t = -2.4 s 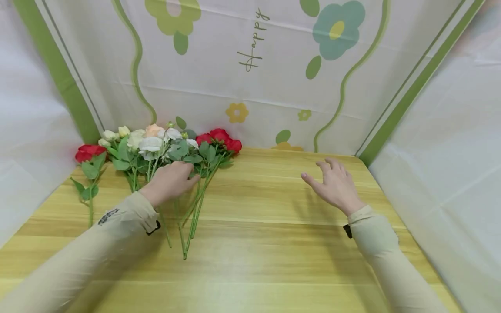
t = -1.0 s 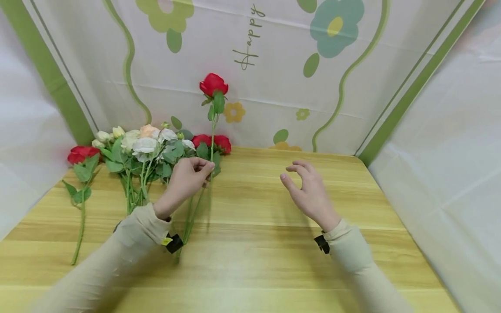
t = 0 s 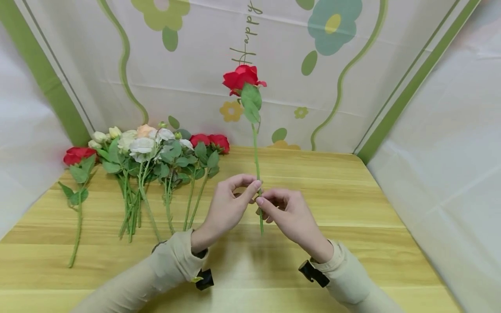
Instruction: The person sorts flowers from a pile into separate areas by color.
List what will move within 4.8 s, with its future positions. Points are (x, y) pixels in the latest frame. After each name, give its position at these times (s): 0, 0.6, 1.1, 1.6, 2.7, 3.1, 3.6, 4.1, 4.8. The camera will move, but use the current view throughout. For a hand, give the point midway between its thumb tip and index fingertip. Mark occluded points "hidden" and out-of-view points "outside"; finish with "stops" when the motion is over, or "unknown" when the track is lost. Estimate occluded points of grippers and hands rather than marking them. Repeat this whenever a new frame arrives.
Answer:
red rose: (255, 141) (266, 152) (306, 163) (363, 168) (362, 182) stops
red rose: (204, 181) (204, 181) (204, 181) (204, 181) (204, 181) (204, 181) (204, 181) (203, 183) (220, 174)
left hand: (262, 184) (249, 195) (218, 193) (199, 190) (196, 199) (206, 190) (201, 192) (194, 202) (211, 194)
right hand: (255, 204) (290, 213) (337, 208) (385, 209) (377, 203) (337, 197) (297, 197) (292, 197) (285, 200)

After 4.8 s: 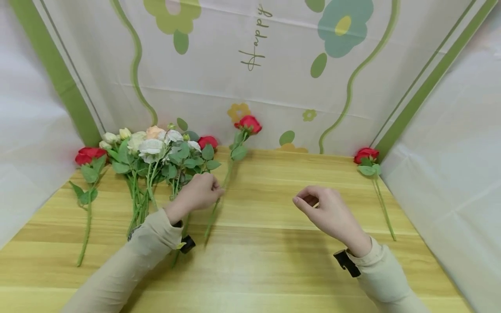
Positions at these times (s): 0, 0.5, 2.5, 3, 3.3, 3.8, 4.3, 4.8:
red rose: (229, 174) (251, 146) (391, 177) (388, 179) (386, 180) (382, 183) stops
red rose: (201, 170) (201, 170) (201, 170) (201, 170) (201, 170) (201, 170) (190, 185) (198, 172)
left hand: (218, 195) (259, 194) (197, 196) (194, 198) (187, 196) (189, 199) (187, 199) (200, 185)
right hand: (293, 203) (269, 215) (410, 218) unknown

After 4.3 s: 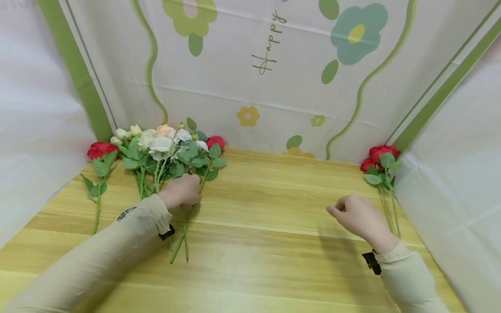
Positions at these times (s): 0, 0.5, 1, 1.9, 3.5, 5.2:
red rose: (203, 183) (212, 169) (223, 159) (255, 160) (288, 157) hidden
left hand: (193, 198) (207, 185) (225, 174) (260, 183) (270, 200) (239, 211)
right hand: (336, 216) (317, 212) (298, 201) (259, 213) (293, 207) unknown

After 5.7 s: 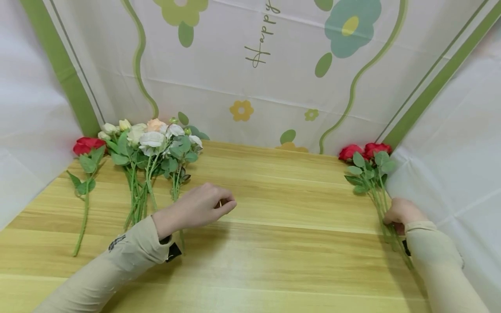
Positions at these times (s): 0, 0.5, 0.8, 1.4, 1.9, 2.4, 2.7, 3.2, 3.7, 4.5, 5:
white flower stem with green leaves: (177, 176) (177, 176) (177, 176) (177, 176) (180, 177) (182, 178) (182, 177) (184, 171) (200, 156) (221, 145) (254, 160)
left hand: (234, 209) (230, 208) (224, 203) (173, 194) (171, 200) (172, 199) (171, 196) (180, 186) (197, 181) (226, 181) (258, 196)

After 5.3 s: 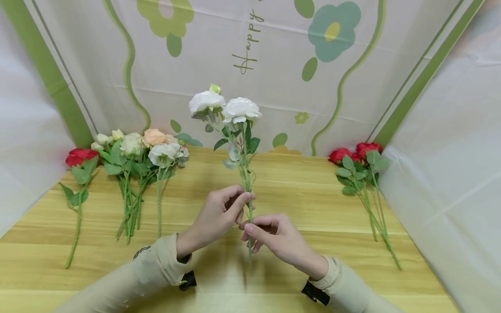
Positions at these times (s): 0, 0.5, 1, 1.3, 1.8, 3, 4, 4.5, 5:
white flower stem with green leaves: (243, 165) (238, 171) (281, 175) (312, 177) (319, 193) (302, 187) stops
left hand: (252, 201) (245, 208) (216, 216) (213, 215) (218, 217) (196, 200) (154, 191) (155, 190) (159, 182)
right hand: (242, 235) (264, 234) (307, 216) (334, 212) (340, 216) (313, 193) (287, 193) (285, 195) (283, 196)

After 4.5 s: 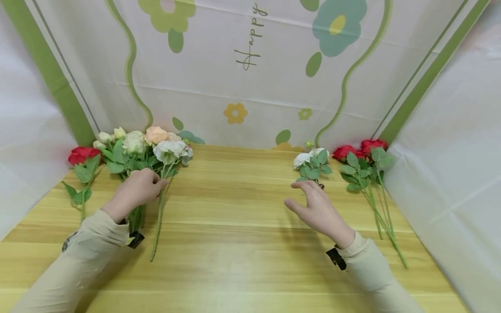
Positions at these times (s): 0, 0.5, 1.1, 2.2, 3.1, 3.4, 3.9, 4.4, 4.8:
white flower stem with buds: (164, 184) (167, 176) (185, 171) (211, 176) (216, 172) (215, 175) (221, 175) (306, 169) (331, 169)
left hand: (158, 189) (162, 181) (188, 173) (219, 195) (226, 209) (223, 216) (229, 205) (202, 187) (169, 185)
right hand: (289, 194) (288, 195) (277, 201) (234, 218) (232, 226) (231, 227) (244, 222) (310, 196) (333, 187)

